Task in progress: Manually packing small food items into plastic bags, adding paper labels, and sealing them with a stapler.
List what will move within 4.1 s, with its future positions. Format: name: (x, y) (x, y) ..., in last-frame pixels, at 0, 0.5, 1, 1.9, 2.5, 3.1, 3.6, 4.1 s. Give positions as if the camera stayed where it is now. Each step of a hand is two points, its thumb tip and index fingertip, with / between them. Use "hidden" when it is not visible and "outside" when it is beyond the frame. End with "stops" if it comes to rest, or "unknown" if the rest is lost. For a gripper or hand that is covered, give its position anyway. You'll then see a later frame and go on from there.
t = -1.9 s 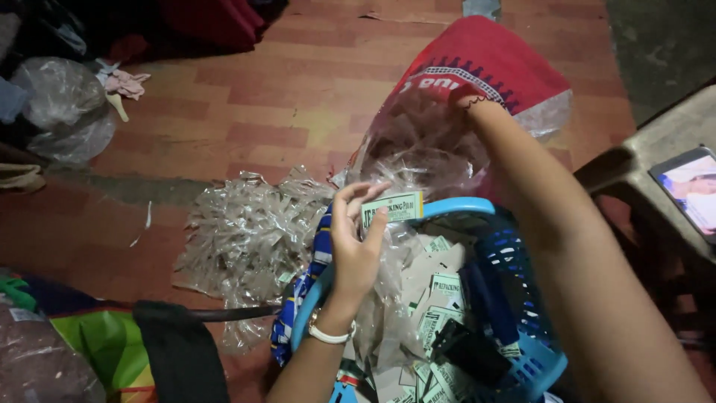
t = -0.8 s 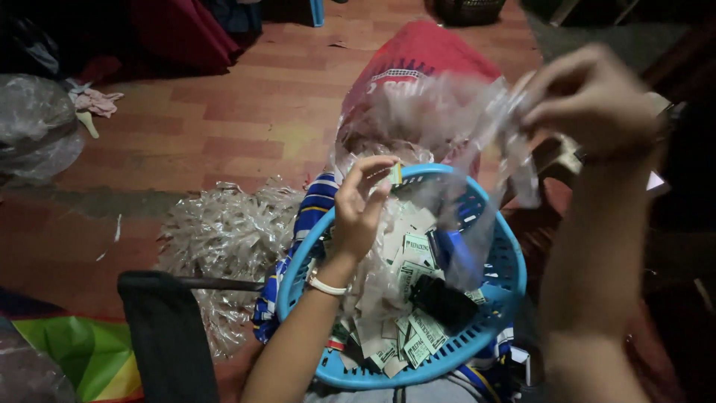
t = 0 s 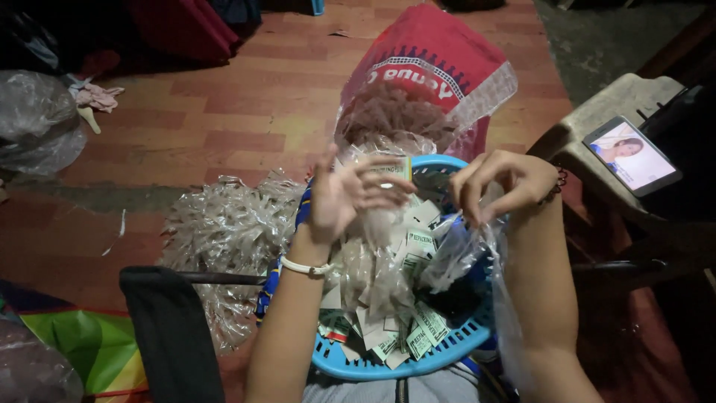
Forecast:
bunch of clear plastic food packets: (470, 249) (406, 238) (400, 235) (414, 237) (407, 239) (399, 237) (386, 227) (369, 234)
left hand: (329, 152)/(409, 165) (445, 215)/(443, 228) (417, 187)/(414, 198) (444, 232)/(443, 190) (438, 210)/(447, 213) (420, 185)/(423, 177) (376, 157)/(391, 169) (314, 141)/(319, 149)
right hand: (474, 226)/(471, 227) (428, 202)/(415, 191) (508, 113)/(514, 101) (430, 176)/(453, 143) (583, 128)/(612, 136) (422, 231)/(423, 219) (392, 276)/(401, 260) (437, 263)/(431, 257)

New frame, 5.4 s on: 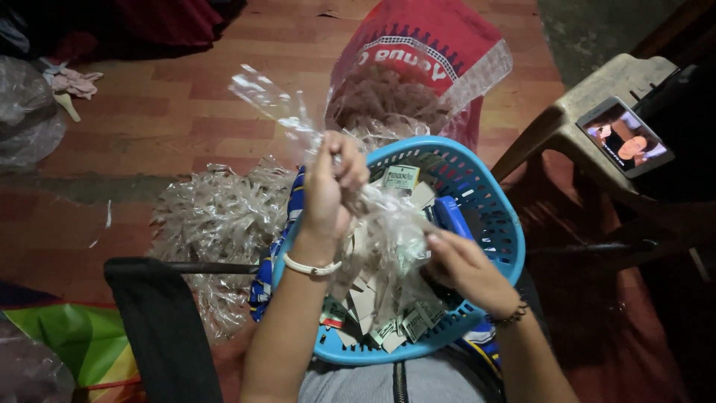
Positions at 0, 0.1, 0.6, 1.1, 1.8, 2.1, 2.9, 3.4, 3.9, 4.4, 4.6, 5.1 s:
bunch of clear plastic food packets: (375, 213) (375, 213) (402, 235) (398, 229) (399, 242) (401, 248) (400, 248) (404, 248) (405, 247) (388, 220) (378, 199) (379, 204)
left hand: (320, 137)/(333, 155) (303, 133)/(315, 149) (433, 191)/(447, 198) (420, 170)/(429, 180) (428, 187)/(438, 198) (437, 186)/(438, 210) (437, 192)/(442, 207) (429, 185)/(453, 201) (435, 200)/(449, 223) (410, 143)/(429, 164) (386, 106)/(414, 128) (388, 113)/(402, 118)
right hand: (431, 238)/(429, 265) (461, 226)/(454, 257) (486, 200)/(481, 187) (416, 257)/(420, 256) (490, 202)/(494, 161) (445, 226)/(464, 171) (434, 218)/(442, 196) (447, 187)/(463, 171) (461, 131)/(471, 119) (465, 50)/(480, 22) (470, 47)/(483, 46) (407, 146)/(419, 136)

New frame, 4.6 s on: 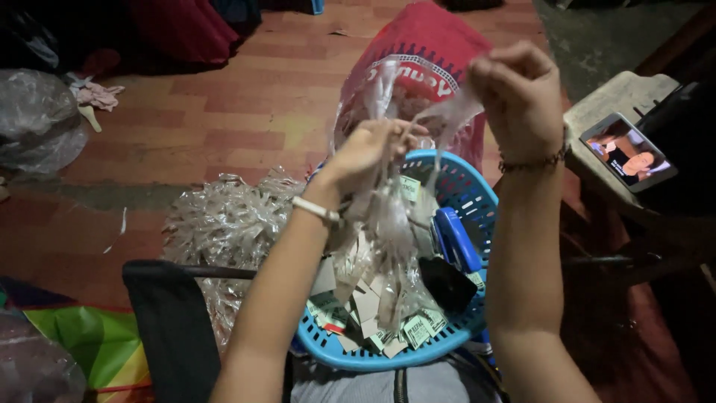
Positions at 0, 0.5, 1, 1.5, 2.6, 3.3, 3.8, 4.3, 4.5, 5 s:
bunch of clear plastic food packets: (389, 207) (390, 212) (388, 217) (391, 219) (393, 221) (398, 226) (400, 225) (394, 230) (378, 219) (360, 222)
left hand: (398, 118)/(424, 140) (399, 125)/(413, 130) (405, 133)/(401, 125) (413, 140)/(405, 124) (415, 139)/(414, 128) (419, 157)/(432, 143) (418, 163)/(440, 142) (417, 135)/(435, 137) (382, 124)/(401, 125) (336, 115)/(348, 107)
right hand: (479, 64)/(492, 63) (418, 157)/(429, 147) (394, 139)/(400, 124) (410, 109)/(422, 100) (410, 118)/(419, 108) (416, 122)/(425, 117) (433, 113)/(446, 104) (414, 112)/(427, 101) (424, 128)/(424, 114) (425, 207)/(414, 201)

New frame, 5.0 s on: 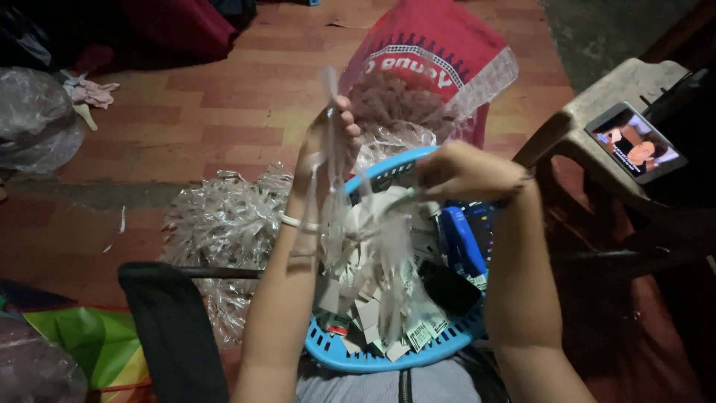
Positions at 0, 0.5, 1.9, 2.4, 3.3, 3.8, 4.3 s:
green printed label card: hidden hidden (399, 116) (398, 119) (387, 118) (383, 113) (408, 136)
bunch of clear plastic food packets: (358, 218) (385, 228) (379, 213) (390, 209) (390, 206) (391, 199) (411, 203)
blue stapler: (462, 240) (462, 240) (462, 240) (462, 240) (462, 240) (463, 224) (516, 105)
left hand: (332, 109)/(344, 100) (371, 105)/(388, 106) (400, 153)/(414, 162) (423, 138)/(411, 156) (408, 130)/(402, 143) (405, 124)/(401, 137) (414, 141)/(413, 138)
right hand: (425, 203)/(413, 197) (466, 220)/(483, 203) (419, 118)/(456, 91) (420, 116)/(464, 100) (429, 148)/(450, 148) (444, 226)/(468, 217) (483, 91)/(495, 99)

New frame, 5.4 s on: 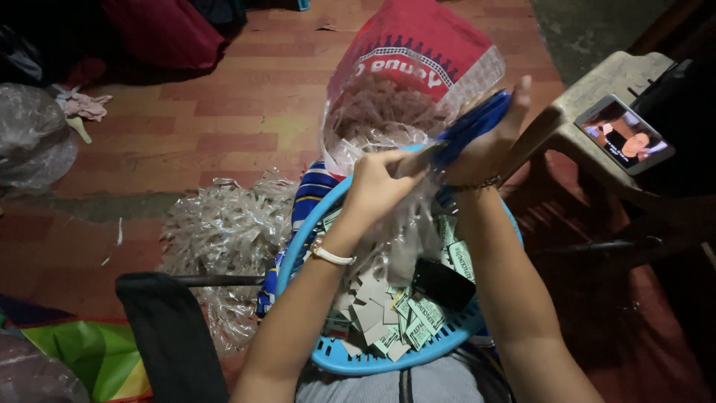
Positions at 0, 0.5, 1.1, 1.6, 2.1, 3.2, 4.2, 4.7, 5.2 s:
green printed label card: (416, 162) (386, 124) (140, 31) hidden hidden hidden hidden hidden hidden
bunch of clear plastic food packets: (401, 229) (386, 217) (246, 136) hidden hidden hidden hidden hidden hidden
blue stapler: (470, 127) (458, 166) (430, 238) (434, 242) stops
bunch of clear plastic food packets: hidden hidden hidden hidden hidden (371, 152) (375, 110) (386, 95) (373, 97)
left hand: (420, 173)/(416, 168) (395, 145)/(394, 137) (176, 37)/(151, 36) (202, 52)/(202, 32) (417, 145)/(417, 142) (419, 193)/(412, 157) (398, 116)/(398, 90) (402, 106)/(401, 137) (404, 112)/(408, 123)
right hand: (517, 88)/(513, 102) (463, 118)/(447, 142) (398, 252)/(407, 242) (416, 99)/(418, 94) (393, 73)/(397, 60) (351, 155)/(347, 147) (365, 79)/(362, 68) (394, 40)/(396, 27) (386, 80)/(387, 75)

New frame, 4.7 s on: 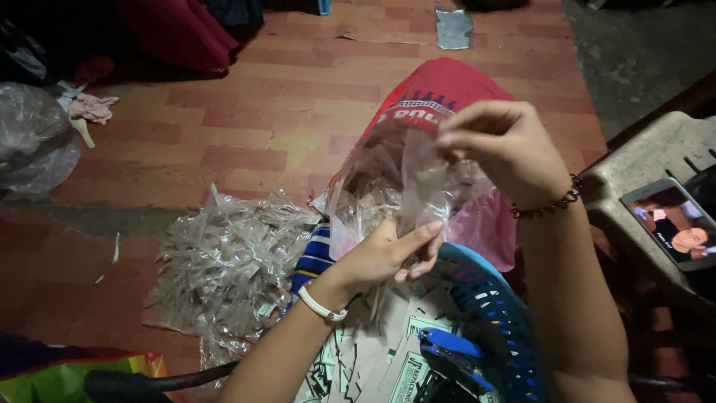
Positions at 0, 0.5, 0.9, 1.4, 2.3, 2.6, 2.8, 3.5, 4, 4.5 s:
bunch of clear plastic food packets: (420, 207) (404, 209) (411, 204) (368, 195) (406, 219) (402, 267) (400, 297) (407, 325) (410, 320) (405, 328)
left hand: (439, 221)/(433, 257) (441, 233)/(444, 242) (433, 234)/(444, 237) (372, 172)/(405, 156) (393, 198)/(422, 235) (402, 240)/(419, 289) (405, 283)/(430, 299) (425, 301)/(437, 300) (412, 299)/(432, 306) (400, 280)/(411, 290)
right hand: (437, 145)/(440, 128) (423, 194)/(423, 188) (518, 82)/(515, 93) (430, 255)/(415, 247) (414, 181)/(419, 183) (433, 192)/(435, 176) (435, 216)/(444, 200) (419, 265)/(427, 250) (440, 244)/(452, 209) (424, 280)/(441, 270)

